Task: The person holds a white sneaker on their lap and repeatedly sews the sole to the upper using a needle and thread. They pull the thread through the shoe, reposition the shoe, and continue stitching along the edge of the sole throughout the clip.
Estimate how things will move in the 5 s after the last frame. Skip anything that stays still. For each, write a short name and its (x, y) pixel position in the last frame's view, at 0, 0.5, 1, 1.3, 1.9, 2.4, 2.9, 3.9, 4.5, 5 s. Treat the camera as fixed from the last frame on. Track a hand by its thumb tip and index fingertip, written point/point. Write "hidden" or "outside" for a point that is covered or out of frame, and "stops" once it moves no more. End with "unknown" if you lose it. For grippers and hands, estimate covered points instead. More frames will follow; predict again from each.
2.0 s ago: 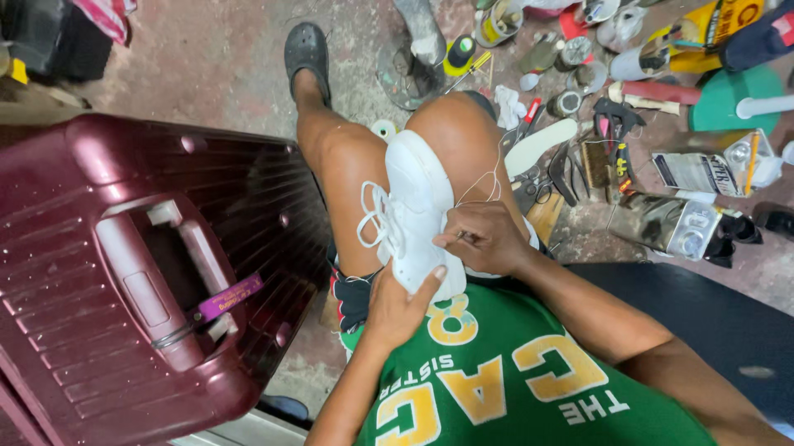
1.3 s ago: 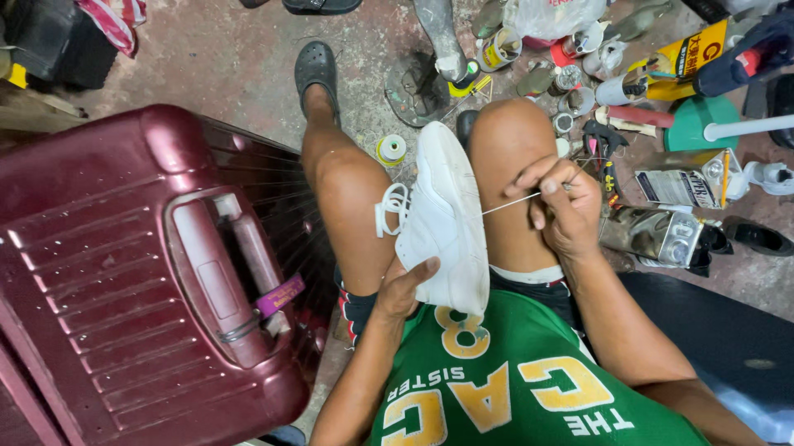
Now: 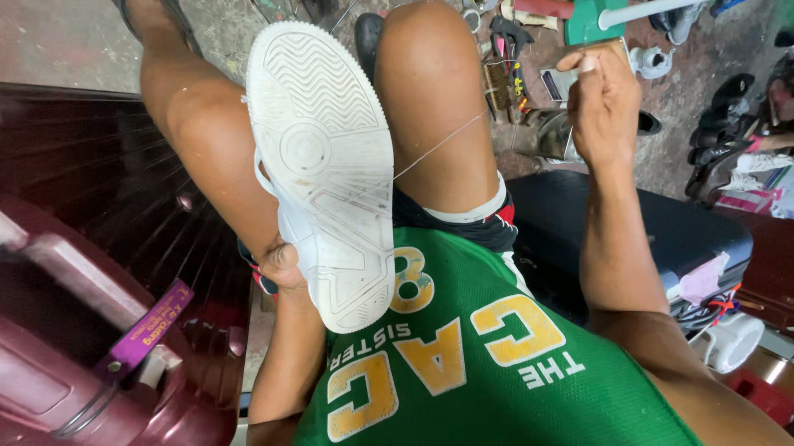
white sneaker: (323, 173) (331, 158) (335, 151) (334, 144) (349, 157) (351, 166) (353, 171) (366, 183) (381, 176) (379, 171)
wooden-handled sewing awl: (600, 46) (457, 193) (408, 184) (404, 173) (426, 157) (413, 157) (417, 172) (429, 169) (448, 167) (449, 162)
white sewing thread: (440, 144) (462, 121) (462, 121) (462, 121) (462, 121) (462, 121) (462, 121) (433, 129) (448, 133) (468, 122)
left hand: (294, 251)/(324, 176) (305, 238)/(332, 162) (315, 237)/(329, 173) (322, 230)/(333, 179) (367, 230)/(350, 181) (379, 233)/(368, 205) (382, 240)/(378, 223) (354, 239)/(360, 242) (347, 260)/(305, 220) (294, 293)/(308, 290)
right hand: (585, 57)/(565, 66) (430, 185)/(411, 172) (422, 195)/(402, 170) (430, 188)/(407, 158) (444, 180)/(420, 150) (433, 181)/(417, 163) (430, 174)/(418, 168) (407, 173)/(406, 168) (425, 172)/(424, 167) (425, 169)/(423, 164)

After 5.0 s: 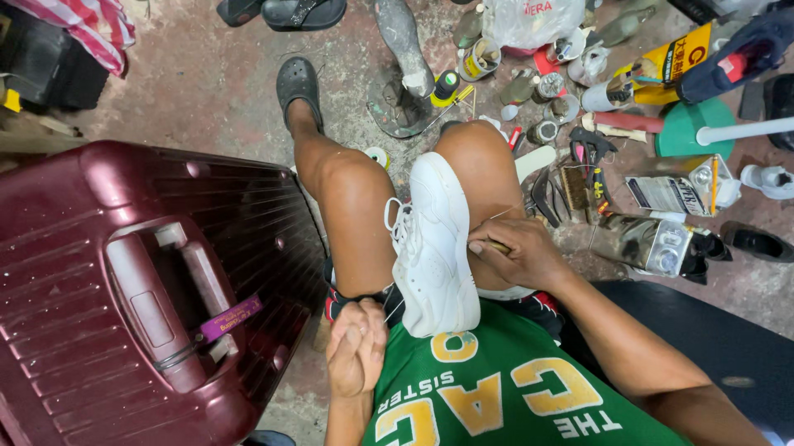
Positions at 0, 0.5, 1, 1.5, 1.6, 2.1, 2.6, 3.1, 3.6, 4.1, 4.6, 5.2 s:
white sneaker: (435, 245) (422, 261) (419, 255) (415, 260) (414, 258) (416, 258) (419, 254) (425, 252) (421, 252) (424, 253) (418, 231) (413, 233)
wooden-handled sewing awl: (495, 245) (474, 252) (472, 245) (464, 249) (462, 249) (458, 250) (458, 247) (466, 242) (496, 227) (516, 231) (507, 246) (502, 247)
white sewing thread: (496, 216) hidden hidden hidden (479, 216) (478, 218) (478, 215) (484, 216) (469, 227) stops
left hand: (352, 329)/(364, 330) (410, 296)/(425, 285) (413, 283)/(423, 270) (405, 278)/(411, 260) (407, 278)/(413, 257) (410, 281)/(416, 267) (418, 283)/(421, 261) (418, 284)/(425, 274) (410, 282)/(420, 274) (381, 302)/(377, 287) (473, 257)/(466, 248) (470, 254)/(463, 249)
right hand: (474, 249)/(472, 244) (461, 258)/(454, 252) (455, 254)/(447, 246) (453, 258)/(445, 249) (452, 257)/(443, 250) (456, 270)/(458, 256) (452, 258)/(461, 248) (450, 252)/(481, 245) (478, 233)/(516, 231) (501, 233)/(535, 236) (489, 249)/(521, 247) (482, 252)/(516, 249)

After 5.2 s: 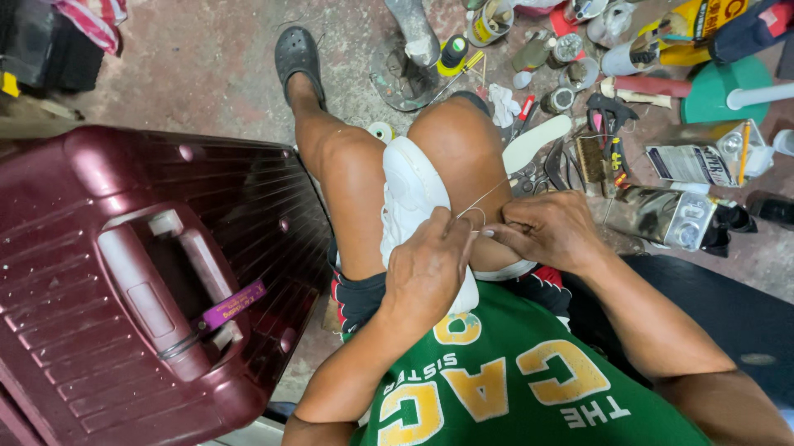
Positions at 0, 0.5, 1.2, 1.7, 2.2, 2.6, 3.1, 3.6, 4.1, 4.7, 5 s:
white sneaker: (416, 213) (431, 207) (445, 205) (451, 183) (450, 187) (446, 183) (426, 200) stops
wooden-handled sewing awl: (511, 228) (500, 238) (517, 225) (503, 189) (557, 157) (490, 214) (506, 217) (493, 214) stops
white sewing thread: (476, 208) (490, 203) (498, 222) (492, 197) (500, 175) (512, 167) (490, 190) (473, 204) (474, 199) (471, 202) (469, 204)
left hand: (475, 237)/(468, 231) (467, 234)/(470, 230) (438, 241)/(431, 201) (489, 240)/(456, 172) (484, 231)/(444, 167) (460, 238)/(440, 199) (422, 269)/(420, 257) (362, 287)/(363, 310) (404, 281)/(403, 270) (387, 270)/(397, 285) (345, 296)/(357, 317)
right hand: (490, 233)/(526, 231) (487, 253)/(500, 243) (495, 240)/(496, 227) (511, 187)/(511, 181) (544, 183)/(535, 160) (497, 218)/(485, 192) (474, 240)/(478, 185) (453, 234)/(462, 182) (453, 232)/(459, 183) (455, 230)/(457, 185) (459, 229)/(463, 187)

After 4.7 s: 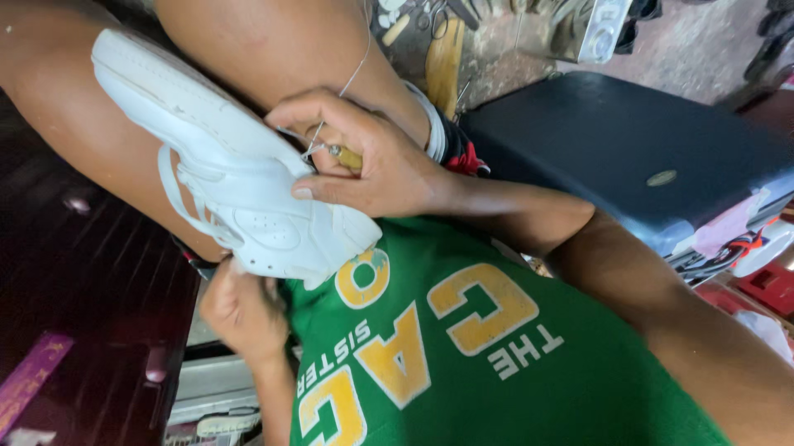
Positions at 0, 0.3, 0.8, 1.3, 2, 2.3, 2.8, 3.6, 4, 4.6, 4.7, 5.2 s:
white sneaker: (233, 164) (236, 157) (232, 153) (235, 161) (233, 157) (239, 158) (232, 159) (238, 164) (239, 189) (230, 167) (226, 162) (246, 154)
wooden-handled sewing awl: (342, 155) (344, 149) (338, 146) (340, 161) (336, 156) (399, 116) (316, 218) (384, 43) (345, 196) (292, 219) (291, 210) (326, 149)
white sewing thread: (323, 124) (331, 119) (319, 116) (344, 97) (358, 81) (351, 132) (336, 81) (330, 105) (316, 99) stops
left hand: (242, 256)/(266, 267) (211, 294)/(238, 313) (291, 245)/(283, 228) (283, 222)/(260, 214) (266, 226)/(251, 216) (286, 230)/(286, 222) (299, 231)/(289, 222) (256, 260)/(248, 203) (223, 287)/(259, 207) (240, 274)/(237, 195) (250, 267)/(236, 196) (303, 228)/(282, 191)
right hand: (297, 192)/(270, 122) (303, 187)/(284, 122) (296, 188)/(273, 118) (298, 201)/(279, 128) (333, 198)/(298, 123) (360, 145)/(381, 136) (279, 219)/(312, 201) (378, 53)/(349, 41) (308, 203)/(273, 190) (312, 216)/(263, 207) (316, 208)/(267, 196) (337, 151)/(311, 140)

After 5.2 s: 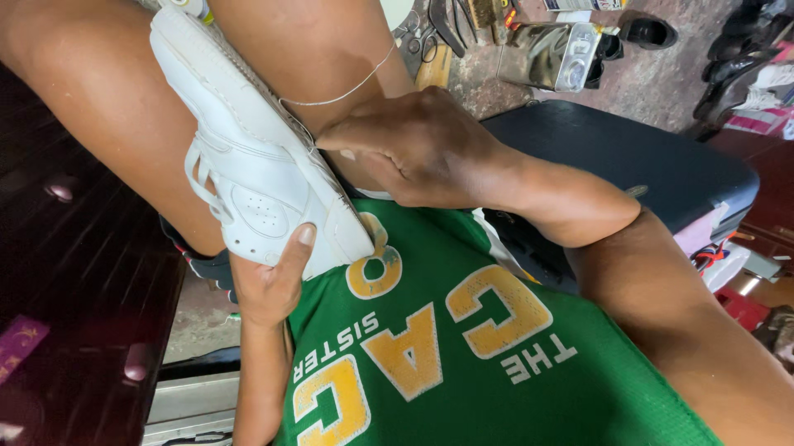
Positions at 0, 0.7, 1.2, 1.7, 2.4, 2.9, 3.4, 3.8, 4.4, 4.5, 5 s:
white sneaker: (254, 155) (261, 149) (268, 145) (271, 148) (223, 206) (215, 214) (256, 188) (305, 156) (394, 110) (402, 108) (375, 112)
wooden-handled sewing awl: (341, 150) (376, 138) (339, 151) (295, 220) (244, 300) (208, 337) (268, 269) (397, 165) (457, 91) (466, 89) (434, 86)
white sewing thread: (345, 94) (345, 94) (345, 94) (345, 94) (345, 94) (345, 94) (345, 94) (345, 94) (282, 221) (291, 222) (312, 189)
left hand: (306, 231)/(286, 194) (310, 231)/(295, 197) (324, 226)/(304, 195) (325, 232)/(303, 193) (211, 303)/(224, 195) (209, 307)/(219, 203) (234, 277)/(243, 185) (324, 244)/(316, 196) (224, 279)/(193, 262) (261, 263)/(210, 238) (296, 221)/(288, 219)
right hand: (351, 153)/(328, 141) (348, 152)/(340, 140) (350, 155)/(334, 144) (326, 160)/(327, 144) (330, 283)/(283, 223) (321, 285)/(275, 251) (365, 265)/(316, 210) (388, 196)/(370, 146) (454, 81)/(441, 91) (454, 72)/(442, 86) (430, 77)/(413, 81)

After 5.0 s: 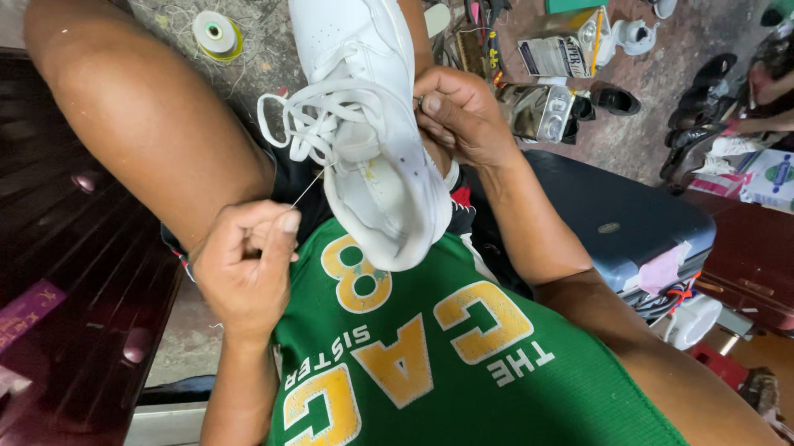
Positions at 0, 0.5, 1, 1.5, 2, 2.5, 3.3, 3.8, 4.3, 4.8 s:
white sneaker: (370, 124) (319, 131) (259, 162) (279, 193) (277, 187) (281, 180) (263, 174) (257, 138) (265, 140) (264, 130)
wooden-handled sewing awl: (424, 105) (399, 124) (351, 142) (347, 171) (333, 174) (331, 170) (417, 107) (397, 137) (332, 160) (385, 169)
white sewing thread: (308, 188) (374, 133) (298, 137) hidden hidden hidden (357, 135) (369, 126) (306, 171) (332, 183)
left hand: (289, 218)/(281, 215) (297, 224)/(310, 217) (270, 219)/(266, 194) (266, 216)/(263, 178) (278, 217)/(274, 187) (274, 220)/(273, 192) (262, 245)/(270, 218) (363, 160)/(351, 152) (258, 205)/(193, 165) (343, 189)/(311, 116)
right hand: (422, 97)/(406, 100) (383, 127)/(371, 126) (330, 161)/(325, 150) (333, 190)/(322, 171) (332, 186)/(339, 176) (318, 185)/(334, 166) (388, 121)/(434, 110) (372, 153)/(401, 135) (327, 170)/(326, 148) (367, 199)/(372, 190)

